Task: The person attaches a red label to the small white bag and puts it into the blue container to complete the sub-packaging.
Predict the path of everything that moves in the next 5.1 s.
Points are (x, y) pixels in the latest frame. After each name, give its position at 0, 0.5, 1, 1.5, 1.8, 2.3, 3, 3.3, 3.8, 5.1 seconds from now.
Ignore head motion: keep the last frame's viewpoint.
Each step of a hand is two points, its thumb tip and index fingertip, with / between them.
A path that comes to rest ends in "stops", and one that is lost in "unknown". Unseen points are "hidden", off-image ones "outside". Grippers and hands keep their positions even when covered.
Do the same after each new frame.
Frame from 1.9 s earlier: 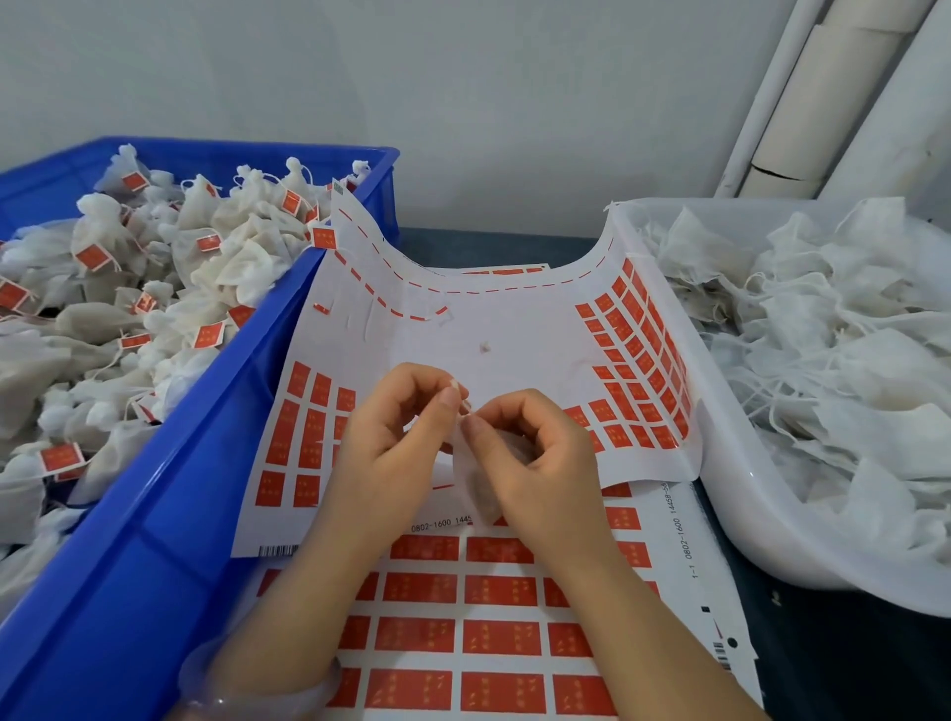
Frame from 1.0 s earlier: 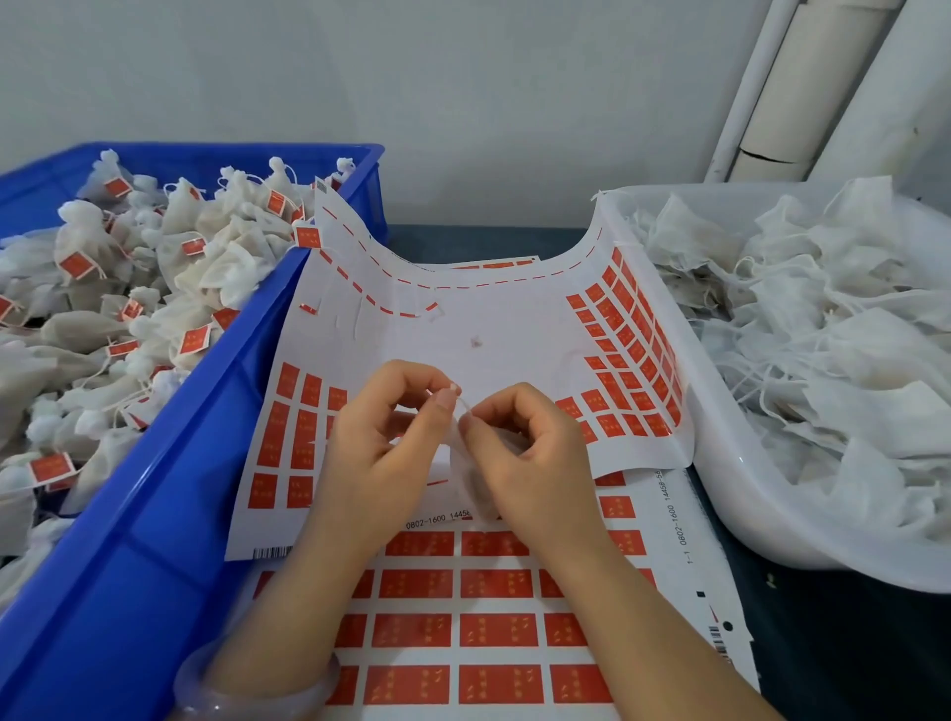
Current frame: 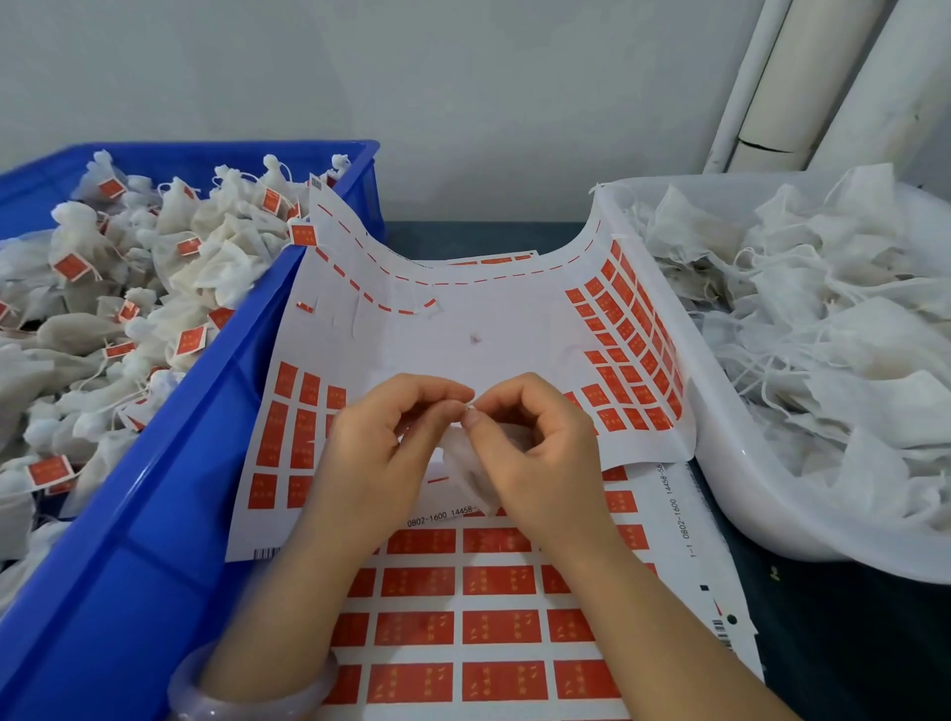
small white drawstring bag: (473, 465) (467, 460) (469, 458) (467, 461) (471, 455) (477, 455) (466, 426) (459, 436) (461, 458) (473, 500)
left hand: (453, 401)/(479, 387) (450, 400)/(469, 408) (439, 397)/(479, 408) (446, 397)/(476, 419) (456, 412)/(468, 386) (485, 433)/(472, 404) (483, 422)/(480, 400) (486, 438)/(479, 408) (466, 467)/(467, 432) (476, 458)/(484, 464)
right hand: (458, 412)/(461, 415) (450, 409)/(456, 408) (462, 420)/(461, 407) (443, 412)/(447, 407) (460, 396)/(467, 396) (478, 388)/(482, 391) (489, 400)/(484, 403) (482, 400)/(477, 395) (472, 410)/(468, 406) (519, 361)/(496, 380)

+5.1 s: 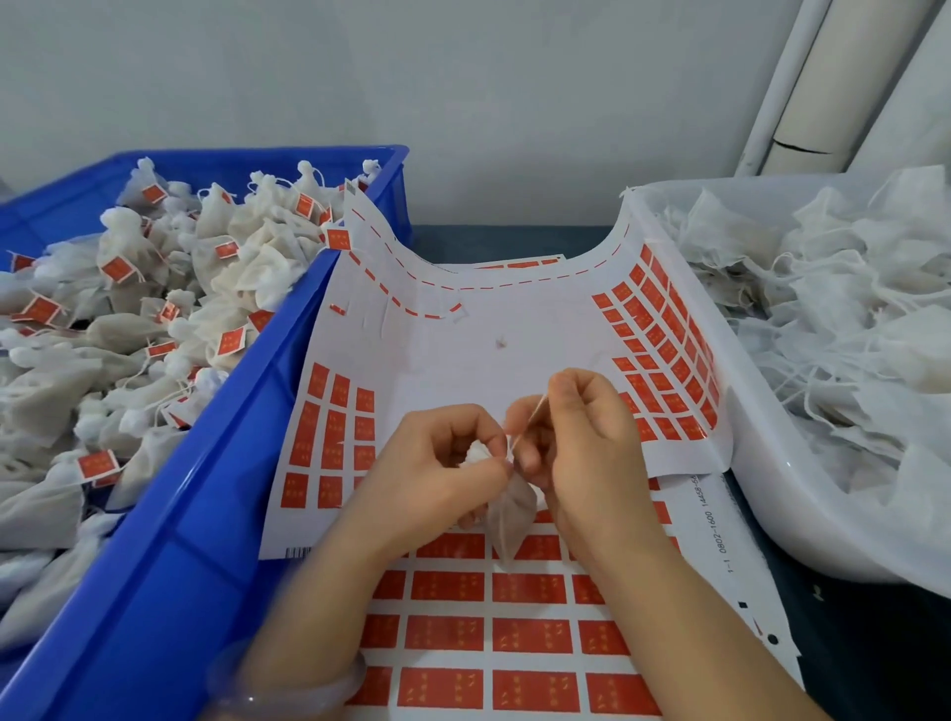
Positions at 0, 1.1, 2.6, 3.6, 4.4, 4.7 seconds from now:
small white drawstring bag: (505, 505) (512, 512) (543, 574) stops
left hand: (508, 464)/(516, 470) (512, 472)/(521, 489) (545, 539)/(556, 553) stops
right hand: (552, 367)/(529, 385) (561, 357)/(547, 382) (403, 426)/(399, 392) (401, 446)/(409, 430) (403, 445)/(409, 420) (405, 446)/(407, 429)

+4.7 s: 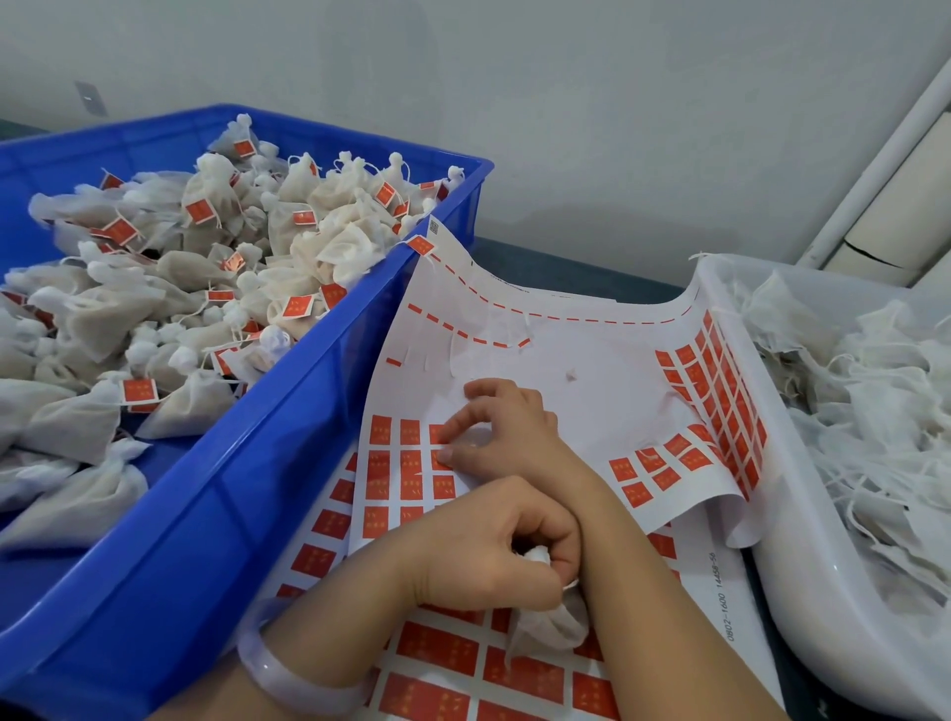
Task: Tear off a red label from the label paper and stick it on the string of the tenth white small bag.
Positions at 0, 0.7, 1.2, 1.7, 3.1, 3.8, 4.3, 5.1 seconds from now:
small white drawstring bag: (547, 617) (547, 617) (545, 624) (546, 623) (485, 462) (505, 513) (513, 526) (514, 533)
red label: (440, 444) (440, 444) (439, 447) (449, 435) (620, 397) (578, 409) (552, 410) (546, 422)
left hand: (549, 576)/(563, 591) (552, 575)/(564, 588) (551, 585)/(561, 602) (554, 578)/(563, 592) (487, 389)/(514, 386) (522, 430)/(535, 390) (539, 450)/(556, 375) (542, 460)/(560, 379)
right hand: (427, 447)/(434, 431) (426, 451)/(438, 435) (426, 432)/(431, 422) (461, 407)/(452, 424) (613, 398)/(608, 382) (577, 408)/(571, 400) (548, 423)/(540, 419) (535, 422)/(528, 426)

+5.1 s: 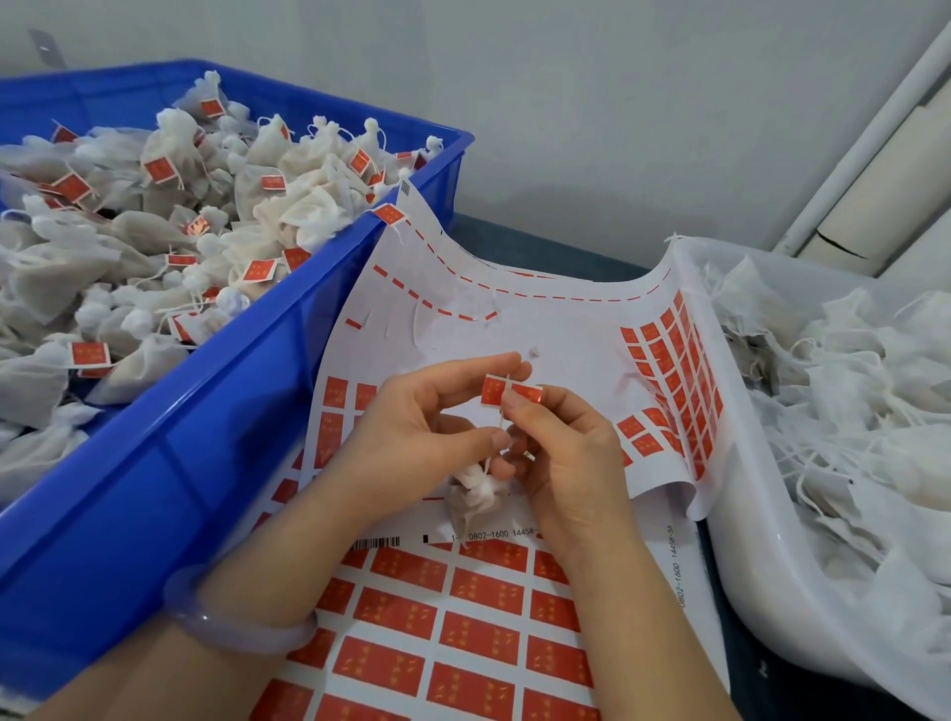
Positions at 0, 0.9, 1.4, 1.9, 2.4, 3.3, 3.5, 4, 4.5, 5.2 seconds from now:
small white drawstring bag: (475, 501) (475, 496) (475, 482) (476, 485) (474, 493) (474, 489) (474, 488) (474, 483) stops
red label: (511, 392) (513, 392) (500, 393) (491, 394) (495, 393) (503, 401) (503, 402) (486, 378) (496, 386) (498, 391)
left hand: (507, 431)/(525, 349) (510, 427)/(523, 334) (490, 387)/(500, 388) (490, 389)/(509, 406) (498, 407)/(525, 397) (493, 391)/(530, 355) (496, 391)/(530, 358) (475, 370)/(487, 347) (486, 383)/(499, 357) (495, 389)/(507, 365)
right hand: (500, 393)/(495, 398) (504, 388)/(518, 364) (507, 384)/(494, 383) (508, 389)/(482, 372) (513, 397)/(499, 387) (511, 390)/(486, 378) (512, 390)/(486, 378) (524, 382)/(502, 370) (510, 389)/(504, 375) (504, 383)/(508, 389)

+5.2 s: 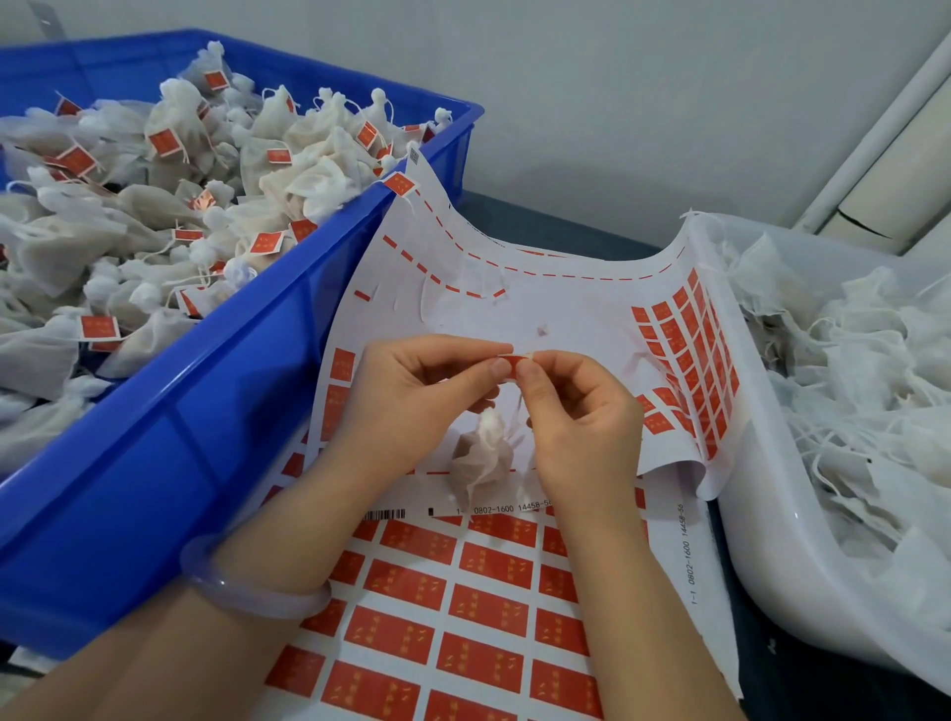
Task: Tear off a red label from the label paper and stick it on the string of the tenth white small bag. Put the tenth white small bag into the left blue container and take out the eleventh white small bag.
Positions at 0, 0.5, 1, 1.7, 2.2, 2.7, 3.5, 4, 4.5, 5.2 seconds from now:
small white drawstring bag: (483, 455) (482, 454) (480, 450) (508, 310) (318, 184) (333, 162) stops
small white drawstring bag: hidden hidden hidden hidden hidden hidden hidden (779, 360) (815, 291) (545, 382)
left hand: (507, 363)/(518, 339) (501, 365)/(514, 344) (501, 359)/(515, 339) (453, 332)/(468, 329) unknown
right hand: (515, 357)/(520, 363) (511, 357)/(516, 360) (513, 357)/(512, 353) (496, 289)/(513, 274) (340, 158)/(353, 193) (418, 110)/(403, 141) (736, 411)/(730, 409) (844, 306)/(834, 291) (885, 171)/(912, 165) (617, 315)/(575, 312)

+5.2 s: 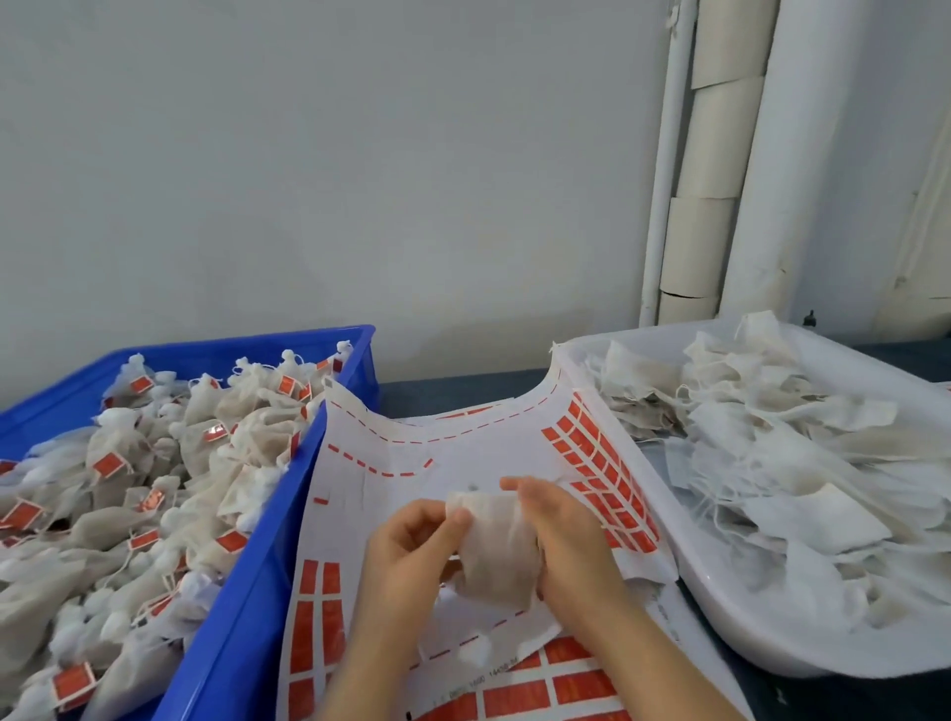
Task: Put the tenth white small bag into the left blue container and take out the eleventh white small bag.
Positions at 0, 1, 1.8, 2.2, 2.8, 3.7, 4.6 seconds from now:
small white drawstring bag: (495, 547) (470, 589) (469, 607) (462, 592) (485, 608) (492, 568) (500, 564)
left hand: (471, 502)/(481, 511) (471, 522)/(478, 542) (488, 558)/(497, 573) (470, 525)/(483, 543) (491, 530)/(509, 539) (488, 541)/(477, 533) (477, 544)/(479, 542)
right hand: (519, 477)/(495, 477) (515, 499)/(498, 510) (521, 490)/(509, 515) (534, 482)/(515, 478) (476, 524)/(473, 524) (509, 506)/(494, 506) (508, 519)/(502, 526)

